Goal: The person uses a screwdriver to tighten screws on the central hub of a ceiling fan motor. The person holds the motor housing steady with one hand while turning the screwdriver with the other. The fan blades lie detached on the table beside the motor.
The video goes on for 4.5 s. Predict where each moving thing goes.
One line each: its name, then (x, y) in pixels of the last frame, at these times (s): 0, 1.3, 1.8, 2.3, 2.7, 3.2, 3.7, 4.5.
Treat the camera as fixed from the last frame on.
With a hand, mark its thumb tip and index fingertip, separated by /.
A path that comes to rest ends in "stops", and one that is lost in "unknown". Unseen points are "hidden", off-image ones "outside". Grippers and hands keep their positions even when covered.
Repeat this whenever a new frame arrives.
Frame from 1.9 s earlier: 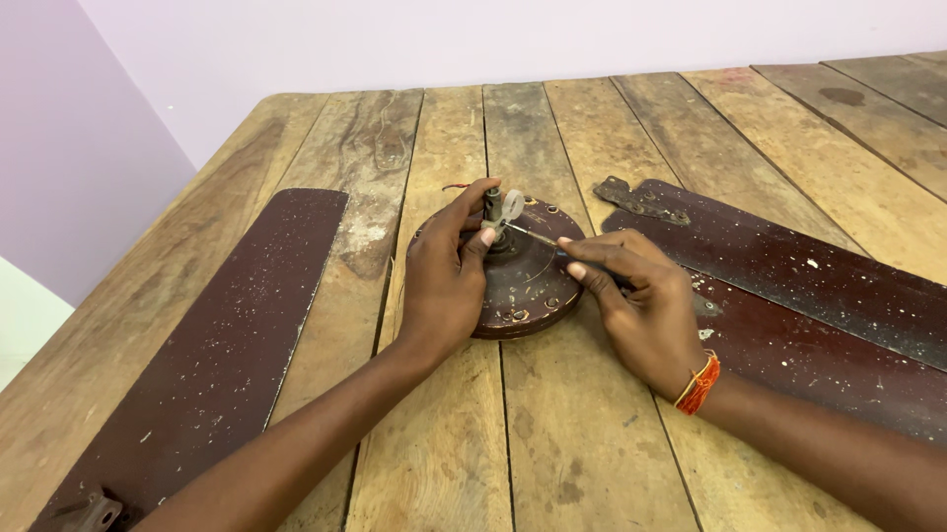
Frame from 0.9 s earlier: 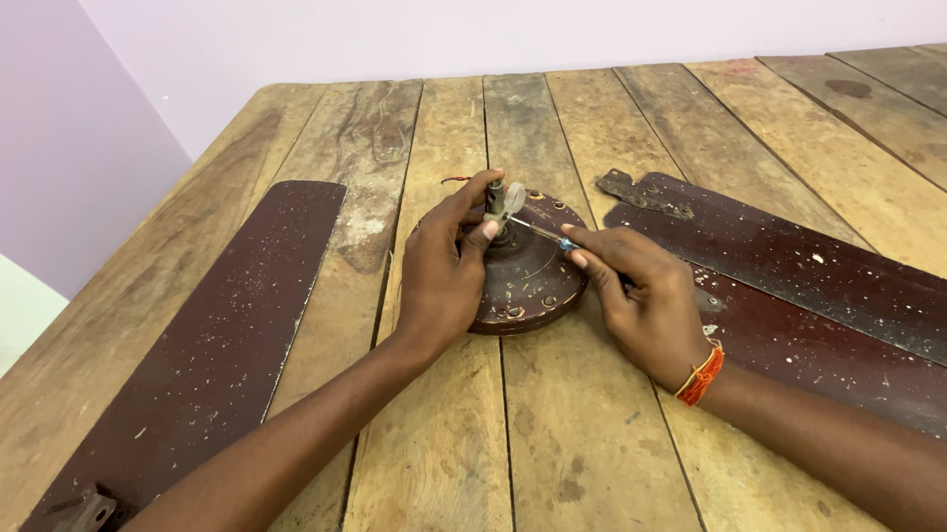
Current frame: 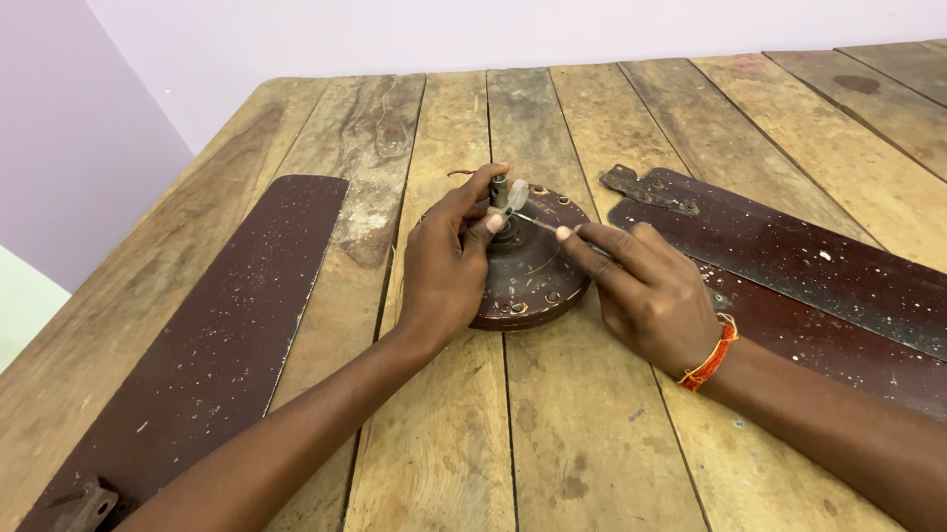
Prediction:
right hand: (608, 272)/(565, 233) (574, 249)/(563, 222) (577, 272)/(555, 258) (568, 252)/(564, 229) (589, 247)/(565, 224) (571, 247)/(563, 221) (566, 249)/(561, 221) (575, 247)/(561, 222)

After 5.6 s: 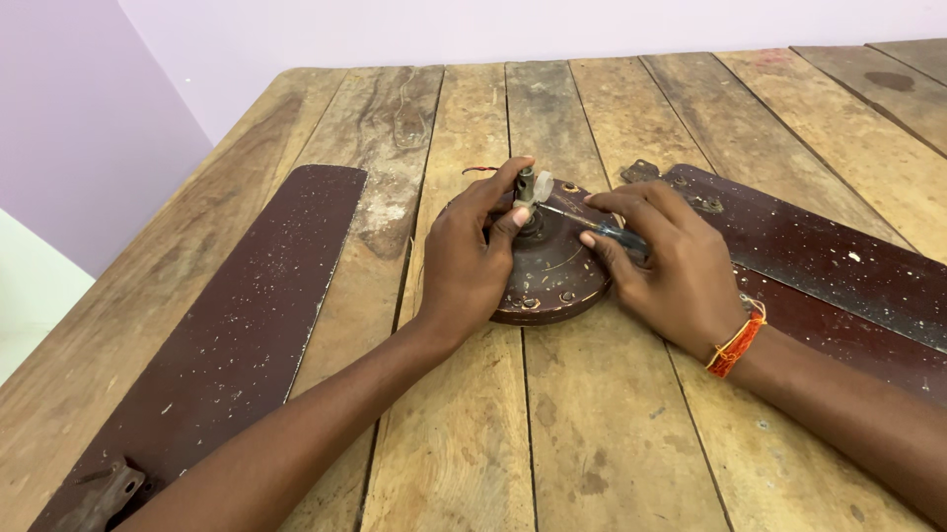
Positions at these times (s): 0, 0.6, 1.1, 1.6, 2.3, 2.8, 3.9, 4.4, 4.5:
blue-handled screwdriver: (595, 226) (587, 222) (589, 225) (591, 226) (576, 198) (565, 202) (614, 260) (605, 273) (607, 270)
right hand: (590, 239)/(594, 205) (598, 232)/(590, 208) (588, 236)/(587, 217) (593, 240)/(586, 216) (549, 212)/(562, 193) (548, 218)/(553, 196) (590, 271)/(590, 253) (582, 289)/(580, 268) (586, 294)/(581, 271)

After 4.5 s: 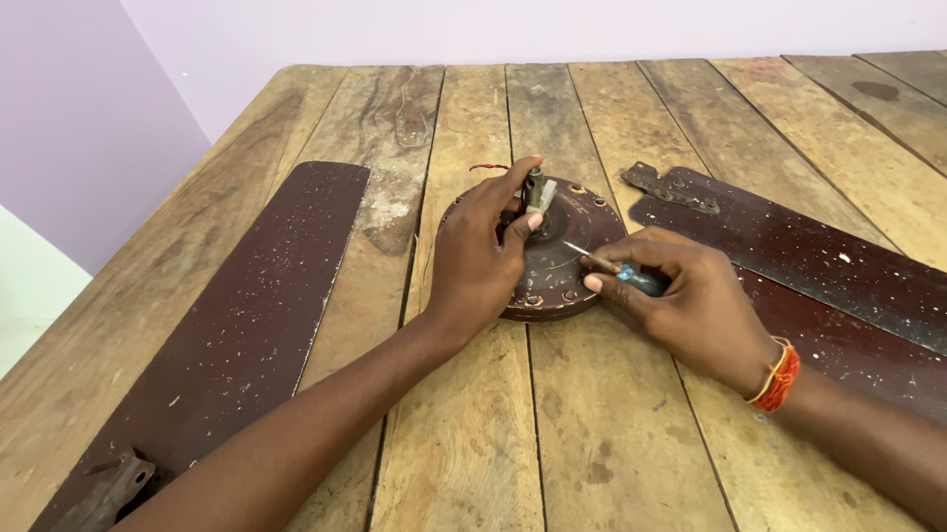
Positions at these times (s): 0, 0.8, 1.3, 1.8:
blue-handled screwdriver: (616, 267) (597, 201) (568, 201) (590, 178)
translucent plastic clamp: (542, 198) (543, 201) (539, 206) (557, 209)
left hand: (541, 221)/(536, 153) (530, 222)/(538, 153) (525, 223)/(535, 156) (516, 208)/(532, 153)
right hand: (595, 291)/(591, 269) (581, 225)/(582, 187) (547, 224)/(552, 175) (574, 207)/(567, 193)

